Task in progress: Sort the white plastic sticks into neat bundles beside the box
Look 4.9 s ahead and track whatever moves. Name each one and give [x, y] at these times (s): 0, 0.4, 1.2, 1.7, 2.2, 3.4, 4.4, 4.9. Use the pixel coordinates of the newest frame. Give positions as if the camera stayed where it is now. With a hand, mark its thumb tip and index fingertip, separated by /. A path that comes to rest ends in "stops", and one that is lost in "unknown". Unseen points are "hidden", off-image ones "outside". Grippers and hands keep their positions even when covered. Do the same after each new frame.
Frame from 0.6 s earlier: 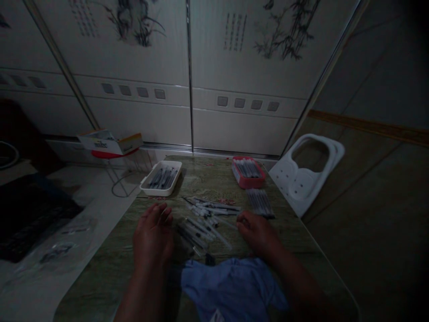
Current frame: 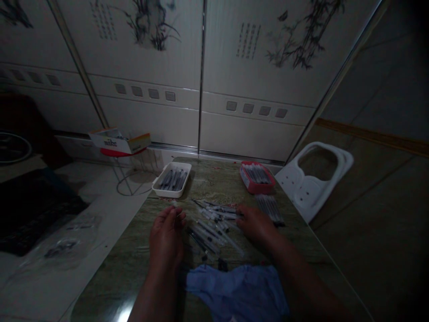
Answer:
translucent white pen barrel: [176, 207] [180, 211] [170, 215] [169, 216] [174, 215] [197, 217] [201, 215] [202, 215]
left hand: [178, 211]/[173, 209] [185, 211]/[182, 210] [173, 207]/[174, 210] [171, 208]/[172, 210] [172, 207]/[178, 209] [199, 209]/[201, 211] stops
right hand: [240, 221]/[238, 217] [239, 219]/[238, 219] [218, 256]/[215, 254] [215, 253]/[215, 253] [235, 249]/[236, 255] [234, 235]/[234, 239] [259, 225]/[256, 225] [253, 226]/[254, 228]

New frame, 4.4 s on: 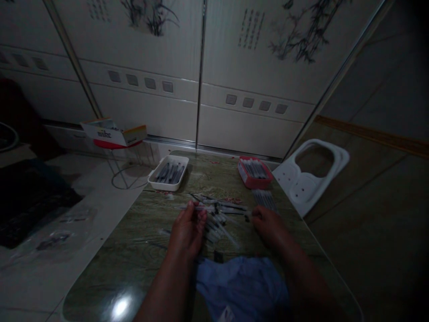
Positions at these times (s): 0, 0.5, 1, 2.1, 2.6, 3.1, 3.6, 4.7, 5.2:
translucent white pen barrel: [198, 208] [199, 208] [199, 208] [213, 213] [214, 213] [213, 213] [214, 213] [217, 212] [218, 212]
small black pen tip: [247, 218] [247, 216] [246, 214] [232, 217] [231, 218] [231, 217] hidden hidden hidden
left hand: [194, 203]/[197, 204] [196, 204]/[199, 205] [196, 204]/[199, 204] [207, 206]/[210, 208] [209, 206]/[210, 209] [209, 206]/[210, 209] [213, 208]/[213, 209] [216, 211]/[215, 207] [217, 211]/[216, 207]
right hand: [256, 218]/[252, 218] [250, 220]/[250, 222] [248, 216]/[246, 217] [232, 220]/[232, 220] [231, 221]/[231, 221] [230, 222]/[231, 218] [233, 216]/[233, 226] [239, 212]/[238, 225] [239, 213]/[238, 224]

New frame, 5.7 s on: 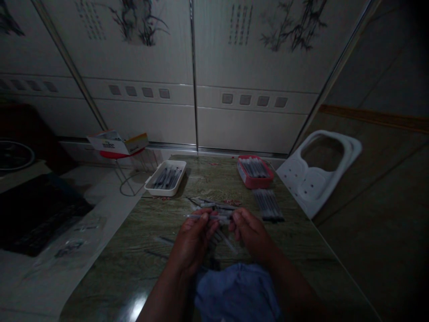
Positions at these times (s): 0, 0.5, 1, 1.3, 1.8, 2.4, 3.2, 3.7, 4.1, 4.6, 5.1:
translucent white pen barrel: [210, 216] [211, 218] [212, 218] [211, 219] [212, 218] [213, 218] [242, 210] [246, 209] [244, 210] [245, 210] [241, 210]
left hand: [209, 216]/[209, 211] [210, 216]/[211, 212] [211, 215]/[214, 214] [212, 215]/[214, 217] [213, 215]/[215, 215] [213, 216]/[215, 213] [209, 221]/[210, 214] [204, 220]/[202, 218] [207, 221]/[203, 218] [209, 216]/[206, 209] [202, 211]/[198, 207]
right hand: [235, 215]/[231, 225] [234, 216]/[234, 231] [235, 215]/[235, 230] [234, 216]/[235, 231] [235, 213]/[233, 228] [235, 212]/[232, 225] [256, 206]/[256, 214] [259, 204]/[259, 213] [258, 205]/[257, 214] [258, 205]/[259, 215] [254, 207]/[255, 217]

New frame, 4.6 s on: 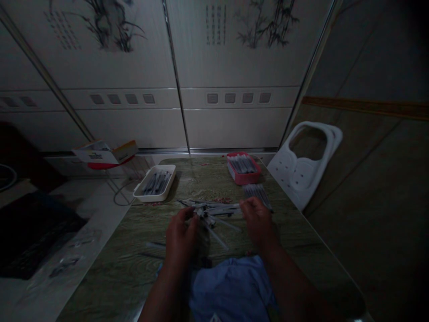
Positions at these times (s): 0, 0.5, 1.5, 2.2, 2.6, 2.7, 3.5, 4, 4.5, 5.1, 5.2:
translucent white pen barrel: [231, 207] [226, 208] [209, 219] [209, 221] [209, 221] [209, 221] [230, 196] [251, 198] stops
left hand: [198, 217]/[196, 211] [190, 212]/[187, 210] [196, 214]/[195, 210] [197, 214]/[196, 212] [199, 215]/[198, 212] [198, 214]/[197, 212] [191, 210]/[187, 206] [188, 211]/[187, 210] [186, 211]/[186, 210] [182, 211]/[181, 211] [180, 211]/[179, 211]
right hand: [243, 201]/[245, 210] [239, 204]/[241, 213] [218, 223]/[216, 220] [218, 226]/[214, 225] [219, 226]/[214, 225] [217, 227]/[213, 225] [242, 209]/[243, 214] [259, 205]/[260, 208] [256, 205]/[260, 206] [246, 210]/[246, 209] [242, 214]/[241, 214]

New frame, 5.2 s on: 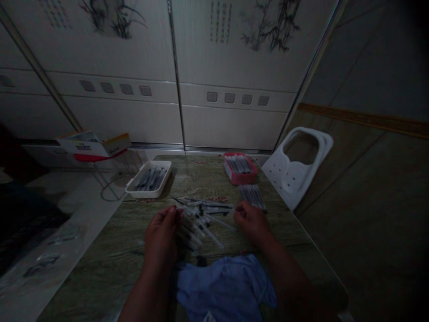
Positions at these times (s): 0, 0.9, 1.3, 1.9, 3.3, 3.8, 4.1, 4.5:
translucent white pen barrel: [223, 224] [212, 220] [192, 214] [174, 211] [172, 211] [172, 211] [172, 211] [175, 214]
left hand: [177, 208]/[175, 208] [199, 215]/[199, 213] [193, 213]/[196, 214] [176, 207]/[175, 212] [174, 209]/[175, 210] stops
right hand: [237, 213]/[236, 213] [223, 225]/[225, 225] [227, 219]/[225, 219] [231, 215]/[228, 214] [224, 222]/[225, 223] [219, 222]/[221, 221] [215, 221]/[218, 221] [209, 218]/[212, 214]

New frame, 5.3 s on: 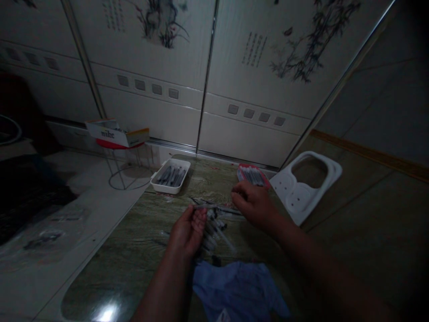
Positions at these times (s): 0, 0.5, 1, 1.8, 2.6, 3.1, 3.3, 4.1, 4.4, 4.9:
translucent white pen barrel: [200, 207] [203, 207] [204, 208] [214, 212] [214, 213] [214, 213] [214, 214] [218, 213] stops
small black pen tip: hidden [223, 227] [223, 227] [232, 220] [230, 222] [229, 221] [228, 222] hidden hidden hidden
left hand: [194, 208]/[195, 208] [196, 207]/[197, 208] [197, 208]/[199, 209] [210, 210]/[210, 212] [211, 211]/[211, 213] [212, 211]/[211, 213] [213, 211]/[212, 213] [217, 211]/[215, 214] stops
right hand: [234, 196]/[232, 197] [235, 225]/[232, 225] [228, 229]/[229, 229] [235, 221]/[235, 221] [233, 223]/[232, 224] [232, 223]/[231, 224] [232, 222]/[231, 223] [237, 218]/[233, 225] [242, 214]/[236, 226] [240, 216]/[237, 227]

